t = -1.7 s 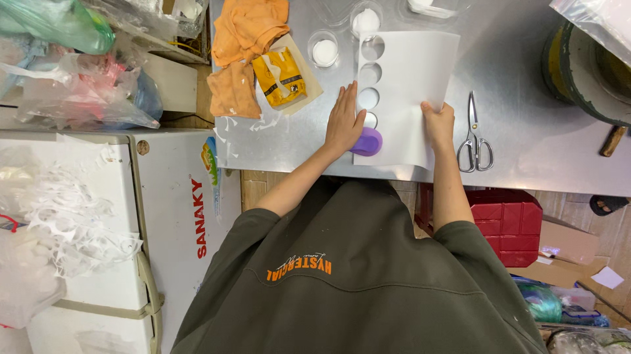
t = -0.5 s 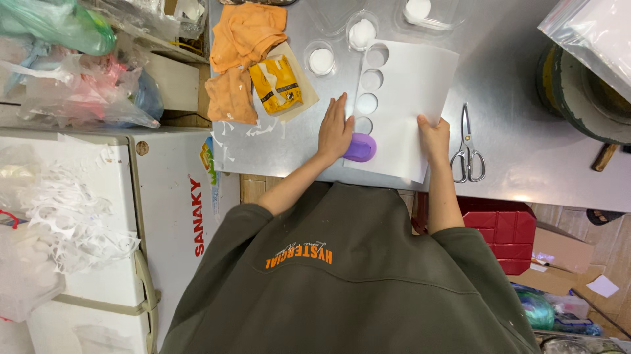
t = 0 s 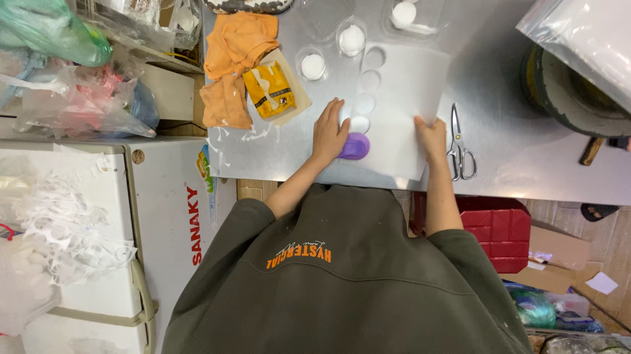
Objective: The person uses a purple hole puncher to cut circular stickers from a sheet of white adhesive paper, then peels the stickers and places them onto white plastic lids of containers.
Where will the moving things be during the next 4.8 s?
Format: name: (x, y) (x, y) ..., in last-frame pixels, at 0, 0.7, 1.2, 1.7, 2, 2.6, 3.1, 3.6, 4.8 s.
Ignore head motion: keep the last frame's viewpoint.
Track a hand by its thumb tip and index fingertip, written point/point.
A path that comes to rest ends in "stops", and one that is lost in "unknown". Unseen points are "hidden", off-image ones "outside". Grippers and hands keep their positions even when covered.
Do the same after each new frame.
white paper sheet with punched holes: (396, 110) (416, 118) (420, 125) (425, 124) (464, 116) (429, 128) (402, 148) (436, 130) (390, 118)
purple hole puncher: (352, 147) (353, 136) (357, 133) (360, 133) (352, 128) hidden hidden (333, 121) (334, 121)
left hand: (346, 122)/(341, 103) (347, 110)/(341, 103) (346, 110)/(341, 106) (352, 113)/(347, 106) (346, 100)/(341, 90) (337, 133)/(337, 120) (283, 131)/(298, 122) (343, 121)/(328, 103) (317, 90)/(317, 75)
right hand: (417, 118)/(419, 118) (419, 142)/(424, 138) (426, 150)/(431, 146) (430, 147)/(436, 144) (454, 149)/(459, 145) (403, 176)/(419, 153) (361, 177)/(356, 170) (396, 153)/(393, 156) (365, 145)/(363, 149)

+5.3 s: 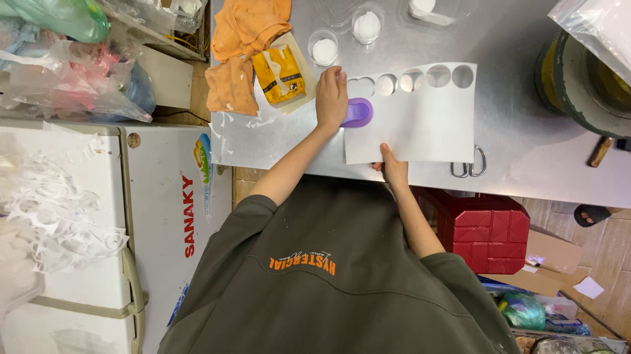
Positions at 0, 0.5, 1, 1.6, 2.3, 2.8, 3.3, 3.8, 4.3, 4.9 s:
white paper sheet with punched holes: (411, 116) (413, 117) (423, 106) (419, 91) (420, 98) (431, 83) (431, 80) (480, 100) (490, 116) (414, 136)
purple hole puncher: (355, 113) (358, 108) (361, 113) (356, 107) (352, 122) (350, 122) (356, 112) (349, 131) (352, 175) (352, 175)
left hand: (342, 77)/(339, 70) (342, 77)/(341, 80) (352, 78)/(344, 73) (350, 76)/(341, 69) (354, 86)/(347, 72) (357, 91)/(351, 79) (347, 93)/(351, 75) (341, 99)/(335, 87) (410, 152)/(412, 149) (353, 122)/(360, 122)
right hand: (383, 144)/(380, 150) (385, 142)/(381, 148) (388, 132)/(383, 138) (386, 121)/(381, 129) (388, 125)/(386, 135) (390, 112)/(386, 123) (388, 113)/(382, 123) (423, 114)/(410, 124) (426, 137)/(403, 147) (476, 143)/(467, 133)

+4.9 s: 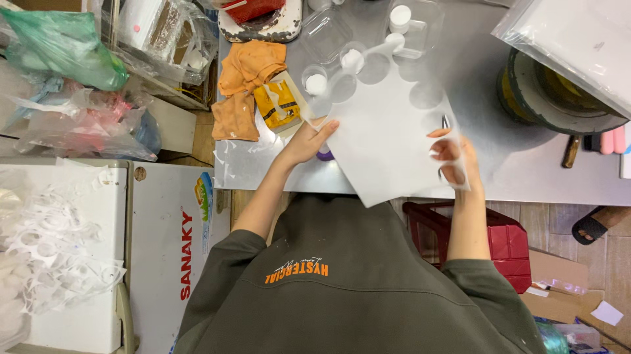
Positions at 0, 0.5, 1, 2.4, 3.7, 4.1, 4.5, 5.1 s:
white paper sheet with punched holes: (386, 128) (402, 136) (441, 110) (433, 114) stops
purple hole puncher: (325, 152) (325, 152) (335, 132) (263, 174) (265, 163) stops
stack of white paper circles: hidden hidden hidden (314, 164) (326, 148) (336, 148) (340, 153) (341, 156)
left hand: (334, 121)/(341, 124) (369, 118)/(363, 121) (342, 139)/(335, 121) (255, 168)/(267, 160) (327, 147)/(326, 148) (326, 147)/(323, 143) (329, 166)/(318, 161) (328, 179)/(321, 174)
right hand: (444, 137)/(436, 132) (422, 163)/(427, 156) (448, 135)/(453, 133) (312, 176)/(322, 149) (325, 162)/(334, 122) (338, 161)/(354, 124) (341, 168)/(353, 137) (347, 173)/(352, 145)

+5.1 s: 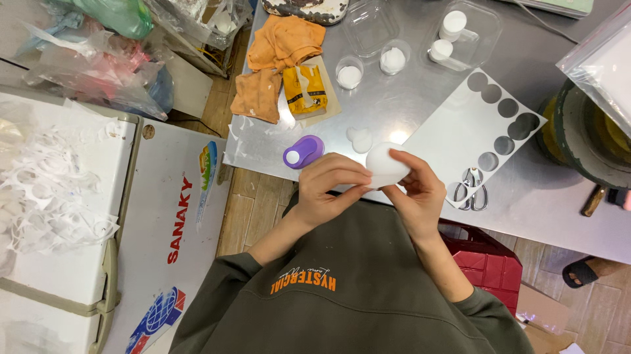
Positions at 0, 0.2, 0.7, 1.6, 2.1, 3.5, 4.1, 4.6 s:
white paper circle: hidden hidden (356, 146) (363, 157) (353, 102) hidden hidden hidden
white paper circle: hidden hidden hidden hidden hidden (376, 175) (379, 115) (348, 77)
left hand: (366, 184)/(363, 179) (362, 169)/(359, 162) (349, 147)/(338, 130) (360, 155)/(364, 142) (347, 106)/(350, 94) (366, 187)/(368, 171) (375, 107)/(372, 102) (343, 72)/(343, 67)
right hand: (382, 180)/(393, 153) (376, 183)/(387, 159) (372, 174)/(374, 164) (372, 151)/(370, 138) (389, 146)/(391, 136) (379, 172)/(385, 165) (394, 121)/(394, 119) (410, 160)/(409, 155)

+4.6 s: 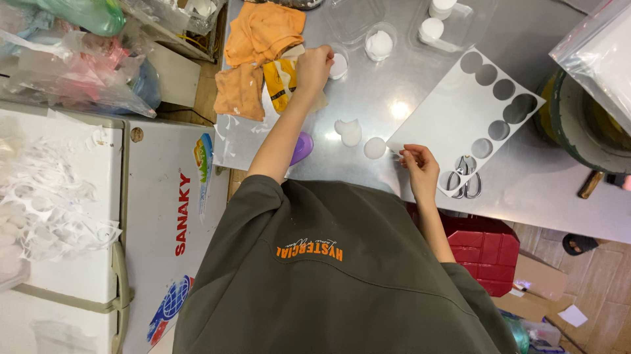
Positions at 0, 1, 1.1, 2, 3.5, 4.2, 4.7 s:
metal scissors: (464, 174) (464, 174) (464, 174) (464, 174) (426, 222) (224, 197) (232, 189)
white paper circle: (341, 127) (348, 125) (353, 121) (394, 148) (262, 124) (204, 150) (222, 147)
left hand: (332, 60)/(331, 55) (343, 123)/(344, 119) (347, 123)/(349, 115) (394, 146)/(395, 141) (252, 130)/(248, 111) (198, 154)/(196, 137) (217, 149)/(219, 137)
right hand: (406, 152)/(406, 147) (354, 124)/(354, 115) (358, 123)/(356, 112) (399, 149)/(403, 146) (405, 229)/(415, 214) (226, 199)/(236, 194) (241, 188)/(246, 191)

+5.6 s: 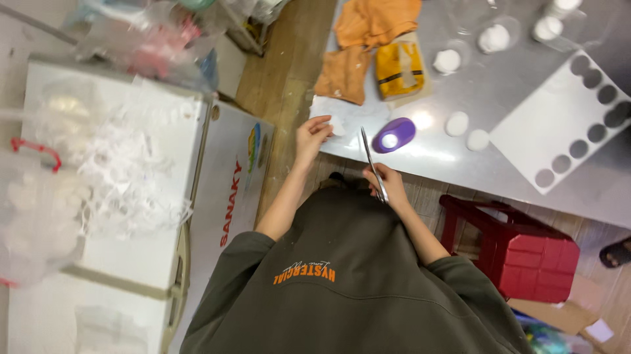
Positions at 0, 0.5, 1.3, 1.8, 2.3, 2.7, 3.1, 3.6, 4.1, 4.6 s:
metal scissors: (374, 169) (501, 198) (572, 161) outside stops
stack of white paper circles: (456, 124) (456, 124) (432, 120) (454, 104) (513, 80) (521, 78) (518, 79) (519, 80) (523, 85) (521, 72)
white paper circle: (336, 127) (437, 68) hidden hidden hidden hidden hidden hidden hidden hidden
left hand: (332, 129)/(331, 117) (433, 67)/(435, 60) (437, 132)/(448, 104) (473, 110)/(465, 93) (528, 72)/(517, 66) (528, 70)/(528, 52) (540, 74)/(538, 44) (532, 72)/(526, 59) (536, 76)/(535, 74) (524, 68)/(524, 51)
right hand: (365, 171)/(366, 173) (479, 195)/(475, 196) (549, 177)/(567, 168) (507, 125)/(511, 109) (554, 84)/(554, 85) (571, 80)/(573, 83) (551, 88)/(558, 84) (563, 83)/(563, 77) (562, 85)/(560, 91) (592, 75)/(562, 64)

